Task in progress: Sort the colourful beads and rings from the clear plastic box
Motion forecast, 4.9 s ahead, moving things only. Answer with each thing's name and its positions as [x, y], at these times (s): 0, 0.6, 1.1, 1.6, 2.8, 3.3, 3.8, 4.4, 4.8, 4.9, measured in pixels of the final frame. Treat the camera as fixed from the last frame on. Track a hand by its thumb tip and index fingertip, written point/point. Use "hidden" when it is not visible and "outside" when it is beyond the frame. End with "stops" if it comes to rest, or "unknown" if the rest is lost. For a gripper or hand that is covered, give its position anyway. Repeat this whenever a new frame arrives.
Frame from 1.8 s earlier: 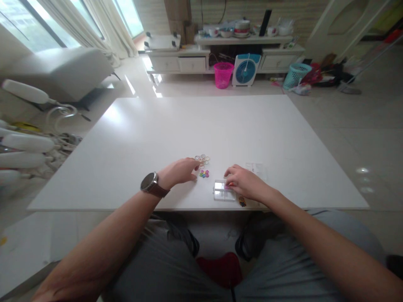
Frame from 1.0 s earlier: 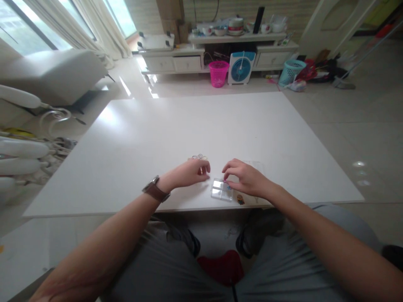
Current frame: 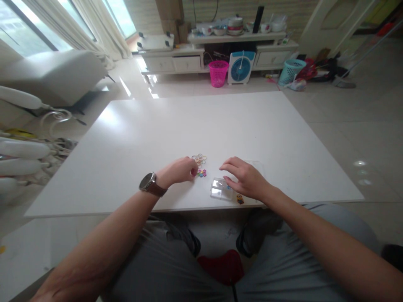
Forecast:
blue bead: [228, 186] [228, 186] [228, 186] hidden hidden [220, 177] [218, 171] [189, 168] [191, 175] [191, 175]
left hand: [192, 176]/[194, 178] [190, 177]/[195, 178] [187, 176]/[190, 180] [195, 173]/[195, 173] [202, 172]/[199, 175] [216, 181]/[217, 174] [219, 174]/[219, 172] [189, 171]/[192, 172] [191, 172]/[192, 173] [193, 171]/[193, 173]
right hand: [227, 177]/[219, 174] [227, 177]/[220, 174] [229, 177]/[225, 178] [229, 185]/[230, 190] [226, 185]/[228, 188] [222, 179]/[220, 181] [223, 172]/[222, 175] [228, 170]/[228, 172] stops

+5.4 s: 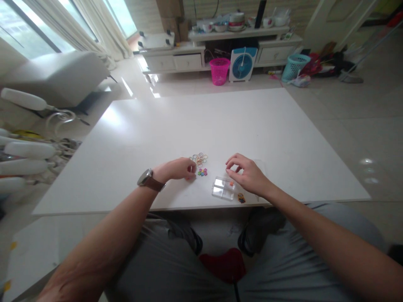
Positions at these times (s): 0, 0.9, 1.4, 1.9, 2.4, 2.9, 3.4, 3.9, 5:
orange bead: [231, 184] [231, 183] hidden hidden hidden [222, 175] [218, 175] [189, 170] hidden
left hand: [193, 176]/[192, 176] [195, 171]/[195, 172] [196, 172]/[197, 172] [199, 171]/[199, 172] [199, 173]/[200, 175] [216, 180]/[216, 174] [217, 175]/[217, 175] [186, 172]/[190, 175] [208, 180]/[213, 183]
right hand: [229, 171]/[227, 173] [232, 182]/[233, 186] [233, 182]/[234, 187] [228, 182]/[232, 184] [231, 183]/[234, 186] [223, 176]/[220, 177] [222, 173]/[222, 170] [227, 173]/[225, 170] [233, 183]/[231, 176]

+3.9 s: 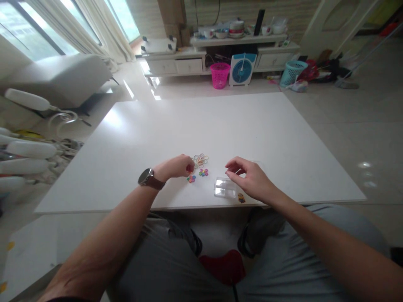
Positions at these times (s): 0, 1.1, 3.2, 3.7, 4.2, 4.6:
left hand: [187, 172]/[190, 175] [209, 180]/[213, 183] [223, 232]/[222, 235] [189, 155]/[189, 154] [189, 159]/[190, 160] [192, 155]/[192, 157]
right hand: [228, 173]/[225, 170] [233, 183]/[231, 176] unknown

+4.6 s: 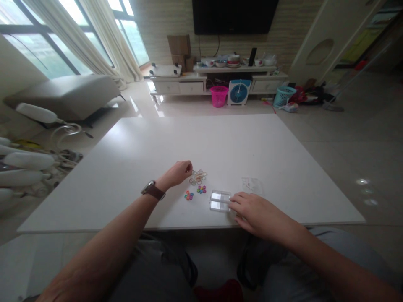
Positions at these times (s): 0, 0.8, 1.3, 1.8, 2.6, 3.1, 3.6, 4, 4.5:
dark ring: [191, 172] [220, 193] [218, 196] stops
thin metal ring: [191, 180] [191, 180] [191, 180] [191, 180] [191, 180] [190, 180] [190, 180] [191, 177] [217, 195]
left hand: [191, 171]/[191, 173] [215, 194]/[212, 199] [216, 196]/[213, 196] [191, 172]/[193, 172] [187, 180]/[189, 180] [189, 181]/[190, 180] [187, 180]/[188, 182] [188, 179]/[190, 179] [214, 196]/[216, 198]
right hand: [236, 217]/[231, 215] [236, 218]/[232, 216] [237, 221]/[231, 219] [235, 230]/[232, 227] [236, 223]/[231, 220] [236, 226]/[232, 222] [236, 224]/[231, 221] stops

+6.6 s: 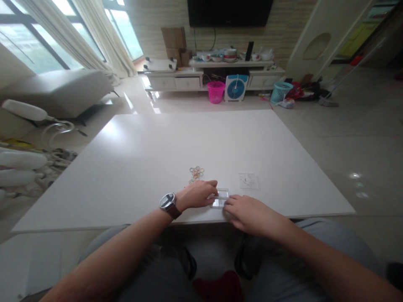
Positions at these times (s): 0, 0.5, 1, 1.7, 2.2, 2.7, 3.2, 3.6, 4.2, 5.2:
silver ring: [192, 182] [192, 182] [192, 182] [191, 182] [190, 182] [190, 181] [190, 181] [199, 178] [219, 188] [218, 191]
left hand: [214, 198]/[215, 199] [188, 175]/[190, 176] [189, 179]/[190, 178] [188, 181]/[188, 182] [186, 183]/[186, 185] [187, 184]/[189, 182] [188, 184]/[188, 185] [198, 180]/[198, 181] [216, 191]/[217, 191] [216, 192]/[212, 195]
right hand: [233, 220]/[229, 217] [232, 216]/[227, 212] [232, 216]/[226, 213] [231, 215]/[227, 213] [232, 215]/[227, 213] [232, 215]/[226, 212] [233, 215]/[227, 212] [227, 206]/[226, 206] [219, 189]/[219, 189] [225, 187]/[222, 187]

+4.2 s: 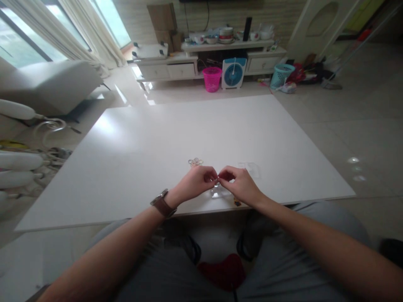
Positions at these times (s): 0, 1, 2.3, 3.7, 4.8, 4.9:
silver ring: [218, 179] [217, 181] [216, 181] [214, 184] [212, 187] [212, 187]
left hand: [216, 181]/[216, 182] [216, 183]/[212, 185] [214, 182]/[216, 183] [210, 185]/[213, 186] [195, 169]/[194, 167] [196, 170]/[196, 168]
right hand: [219, 179]/[219, 180] [225, 177]/[221, 177] [224, 179]/[222, 181] [225, 179]/[223, 181] [224, 185]/[224, 187] [224, 186]/[224, 187]

